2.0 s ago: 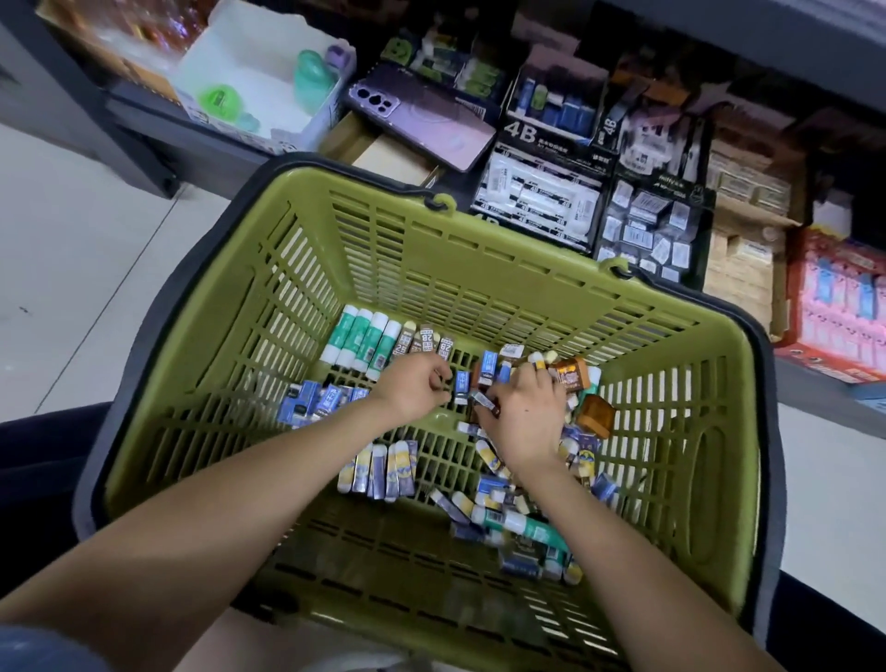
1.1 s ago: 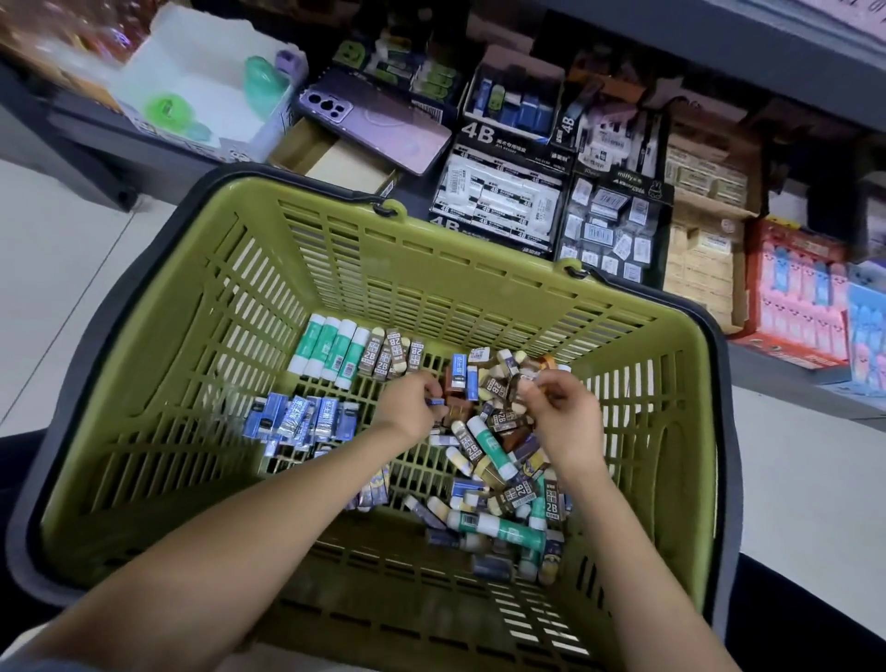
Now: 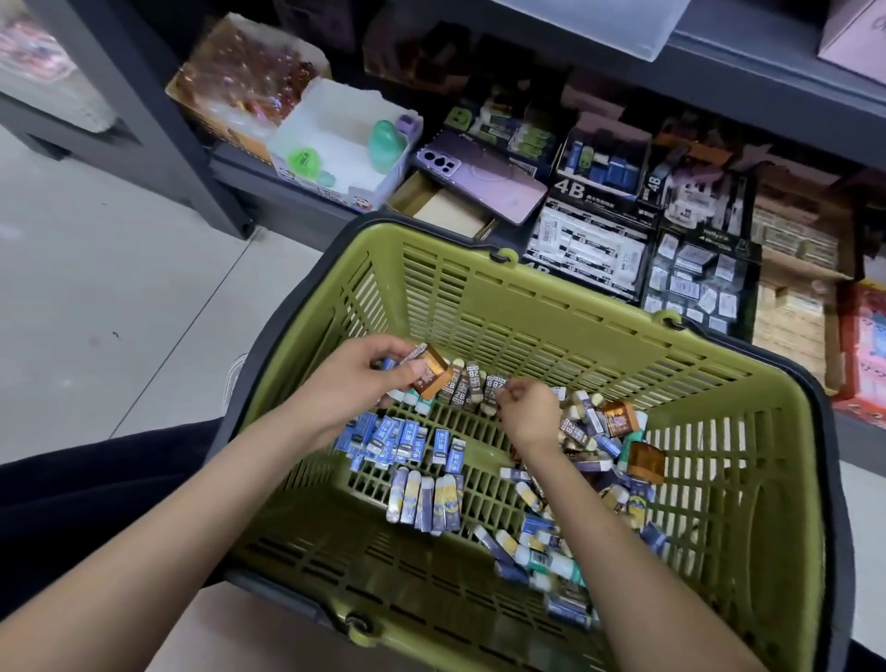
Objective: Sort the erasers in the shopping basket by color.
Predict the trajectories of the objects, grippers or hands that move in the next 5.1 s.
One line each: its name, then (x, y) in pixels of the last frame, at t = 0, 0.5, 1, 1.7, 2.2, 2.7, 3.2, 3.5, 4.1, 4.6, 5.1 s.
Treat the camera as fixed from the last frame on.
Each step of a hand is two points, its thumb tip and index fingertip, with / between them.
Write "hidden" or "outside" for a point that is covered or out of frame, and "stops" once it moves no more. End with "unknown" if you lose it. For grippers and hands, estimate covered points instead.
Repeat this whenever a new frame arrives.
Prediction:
orange-brown square eraser: (431, 371) (428, 363) (501, 443) (504, 424) (511, 432) (517, 440) (524, 449) stops
blue eraser: (389, 364) (394, 392) (398, 417) (446, 417) (485, 438) (441, 441) (439, 444) (444, 451) stops
purple and yellow stick eraser: hidden hidden hidden hidden hidden hidden hidden hidden hidden (547, 443) (503, 447)
green and white stick eraser: hidden hidden hidden hidden hidden (557, 485) (557, 485) (557, 485) (552, 475) (603, 440) (609, 448)
left hand: (422, 363)/(428, 359) (416, 358)/(420, 352) (406, 400)/(426, 389) (458, 403)/(450, 393) (481, 414)/(478, 400) (372, 382)/(386, 356) (368, 375)/(385, 351) (374, 380)/(389, 360) (498, 464)/(502, 444) (508, 477)/(523, 442) (492, 448)/(498, 431)
right hand: (503, 387)/(501, 390) (476, 361)/(470, 375) (507, 450)/(513, 450) (510, 410)/(517, 392) (488, 449)/(490, 440) (443, 443)/(451, 441) (440, 439)/(447, 449) (464, 451)/(464, 438) (526, 484)/(545, 450) (575, 439)/(582, 424) (580, 413)/(595, 402)

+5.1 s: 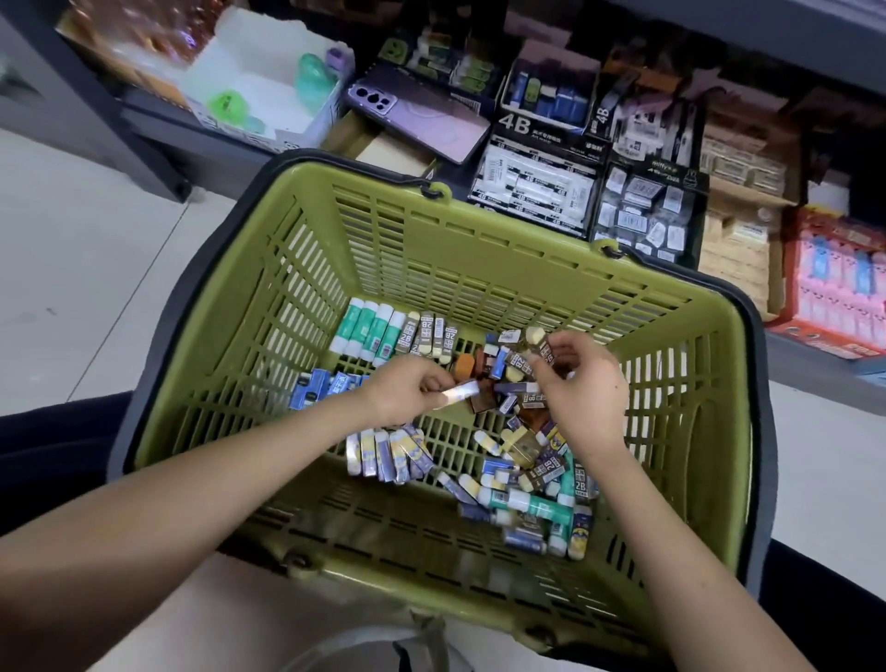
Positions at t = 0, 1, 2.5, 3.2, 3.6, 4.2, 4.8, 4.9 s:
purple and yellow stick eraser: (458, 394) (369, 352) (369, 344) (375, 332) (390, 340) (411, 447) stops
brown 2B stick eraser: (541, 346) (396, 455) (438, 369) (446, 334) stops
green and white stick eraser: (560, 386) (574, 401) stops
left hand: (447, 395)/(454, 379) (358, 364)/(363, 344) (359, 357)/(363, 340) (370, 345)/(369, 329) (385, 357)/(387, 337) (288, 336)/(303, 302) (379, 358)/(393, 337) (386, 362)/(401, 342)
right hand: (530, 353)/(545, 341) (404, 447)/(417, 446) (450, 358)/(445, 352) (458, 339)/(461, 312) (386, 344)/(389, 354) (409, 448)/(418, 422) (442, 487)/(451, 456) (434, 489)/(458, 471)

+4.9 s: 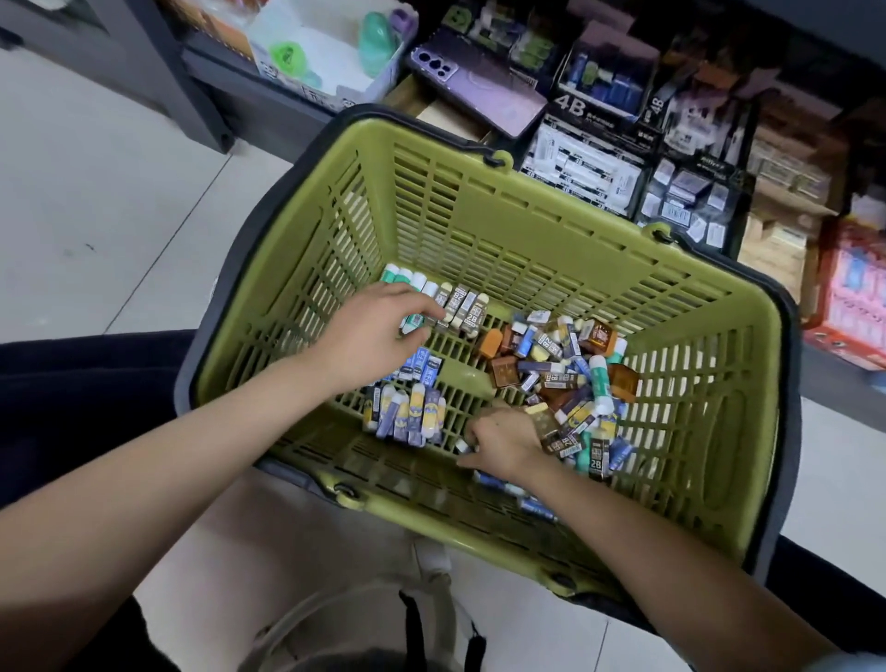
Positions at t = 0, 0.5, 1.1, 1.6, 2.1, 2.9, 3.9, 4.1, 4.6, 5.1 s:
purple and yellow stick eraser: (467, 449) (494, 458) (557, 362) (601, 360) (628, 358) (620, 357) (397, 416) stops
blue eraser: hidden hidden (573, 400) (508, 377) hidden hidden hidden hidden hidden hidden
brown 2B stick eraser: hidden hidden hidden hidden (578, 439) (549, 378) (369, 244) (374, 251) (428, 299) (490, 315)
left hand: (428, 324)/(444, 306) (454, 348)/(468, 342) (526, 397)/(526, 381) (518, 373)/(532, 374) (581, 453)/(571, 409) (558, 398)/(539, 359) (385, 256)/(391, 225) (389, 265)/(386, 229) (442, 333)/(441, 302) (409, 290)/(407, 281)
right hand: (452, 455)/(475, 441) (486, 462)/(486, 451) (561, 369)/(556, 371) (615, 358)/(602, 361) (642, 359)/(632, 365) (621, 359)/(619, 358) (393, 399)/(397, 389) (397, 398)/(398, 379) (419, 299)/(422, 288) (501, 303)/(503, 300)

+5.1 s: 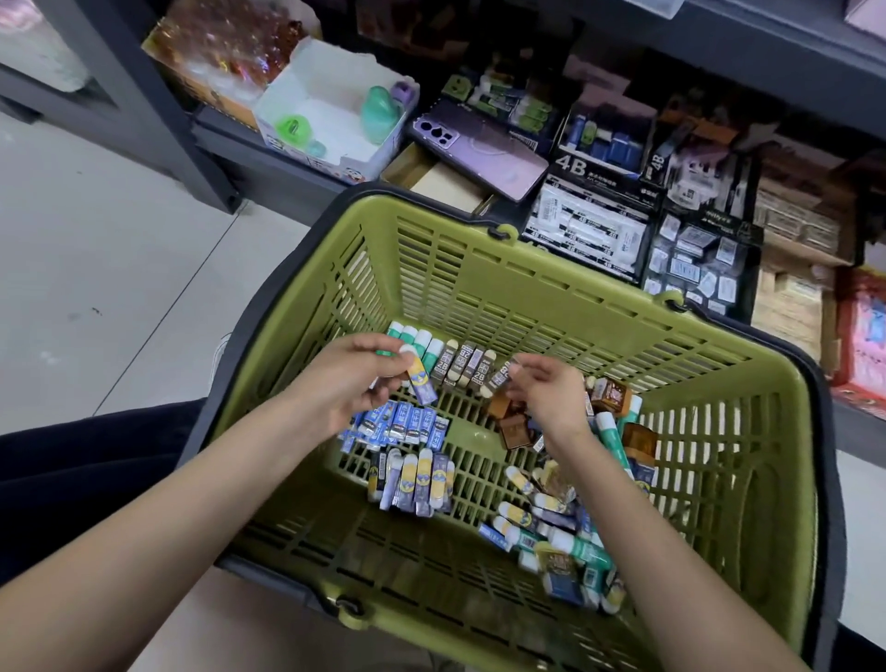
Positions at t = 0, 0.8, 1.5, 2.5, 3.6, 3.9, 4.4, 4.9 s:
blue eraser: hidden hidden (401, 397) (451, 420) (437, 429) stops
purple and yellow stick eraser: (418, 374) (431, 372) (451, 482) (449, 489) stops
left hand: (414, 360)/(412, 350) (430, 353)/(428, 344) (393, 400)/(406, 379) (391, 349)/(403, 333) (422, 370)/(438, 348) (463, 399)/(472, 379) (540, 433)/(551, 407) (568, 430)/(557, 408)
right hand: (509, 363)/(511, 359) (438, 363)/(436, 361) (453, 484)/(459, 461) (459, 421)/(456, 406) (544, 448)/(539, 436) (557, 445)/(551, 435) (595, 436)/(601, 417) (613, 415)/(617, 409)

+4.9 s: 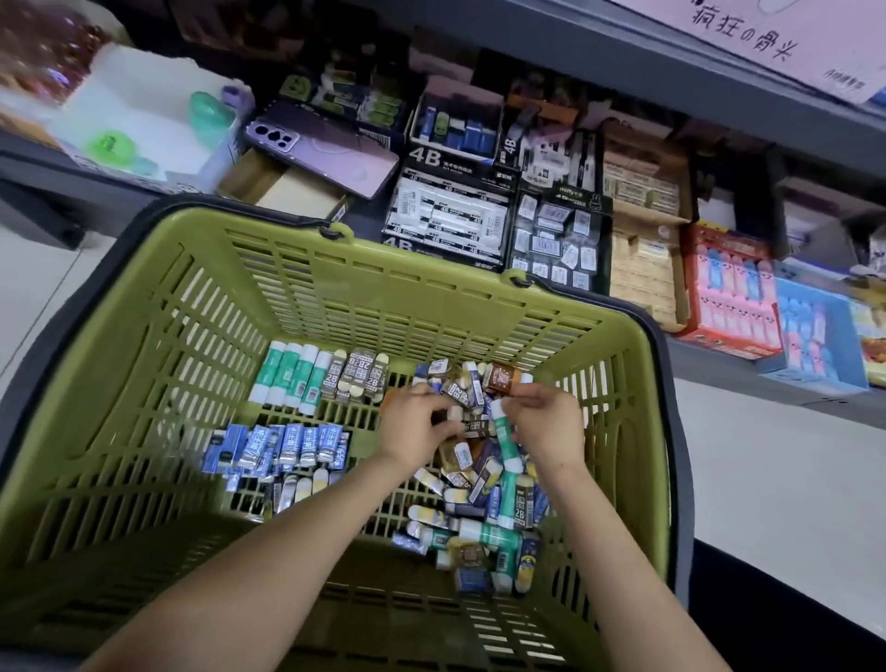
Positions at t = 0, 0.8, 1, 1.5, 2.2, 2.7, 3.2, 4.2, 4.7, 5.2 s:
purple and yellow stick eraser: hidden (372, 407) (301, 398) (300, 391) (206, 384) (152, 389) (192, 393) (363, 483) (353, 504) (350, 507)
purple and yellow stick eraser: hidden (343, 409) (280, 405) (281, 398) (176, 395) (108, 399) (150, 404) (269, 450) (268, 471) (282, 479)
blue eraser: (432, 394) (432, 394) (432, 394) (430, 399) (365, 427) (320, 420) (339, 432) (311, 442) stops
left hand: (466, 419)/(456, 400) (386, 372)/(377, 364) (320, 357)/(311, 359) (319, 347)/(322, 357) (235, 355)/(253, 336) (182, 367)/(214, 338) (218, 382)/(234, 346) (308, 429)/(310, 414) (300, 445)/(297, 422) (308, 453)/(305, 432)
right hand: (503, 396)/(509, 389) (394, 410)/(390, 418) (422, 406)/(427, 359) (422, 402)/(410, 380) (351, 432)/(359, 418) (319, 421)/(320, 405) (343, 431)/(348, 413) (365, 497)/(372, 466) (359, 506)/(364, 475) (357, 492)/(365, 450)

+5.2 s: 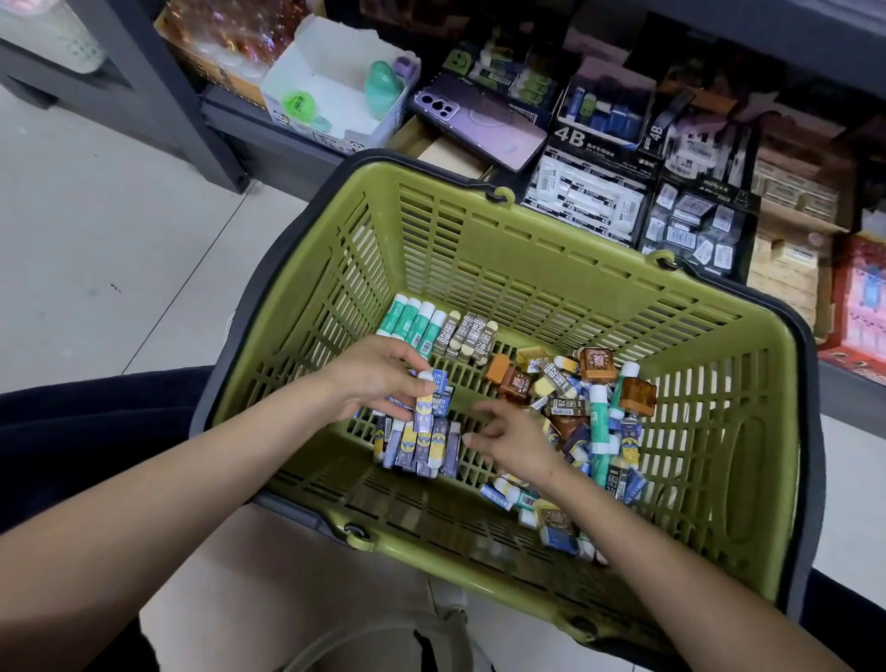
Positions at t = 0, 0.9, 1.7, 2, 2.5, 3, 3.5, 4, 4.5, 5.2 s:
purple and yellow stick eraser: (424, 405) (434, 442) (438, 448) (438, 448) (438, 448) (438, 448) (438, 448) (438, 448) (438, 448) hidden
purple and yellow stick eraser: hidden hidden hidden hidden (508, 376) (481, 395) (452, 340) (453, 341) (450, 375) hidden
blue eraser: (496, 496) (496, 496) (496, 496) (496, 496) (496, 496) (496, 496) (496, 496) (497, 509) (543, 403) (511, 350)
brown 2B stick eraser: hidden hidden hidden hidden hidden hidden hidden hidden (554, 433) (528, 395)
left hand: (435, 391)/(432, 373) (363, 327)/(379, 295) (472, 374)/(486, 346) (473, 374)/(487, 361) (511, 401)/(516, 391) (474, 403)/(483, 397) (449, 354)/(453, 338) (450, 353)/(452, 334) (475, 366)/(469, 358) (534, 366)/(529, 356)
right hand: (461, 438)/(468, 404) (433, 458)/(444, 447) (506, 504)/(506, 461) (512, 495)/(510, 458) (564, 425)/(572, 413) (506, 438)/(504, 433) (488, 503)/(469, 485) (514, 517)/(480, 500) (549, 423)/(532, 391) (507, 383)/(510, 352)

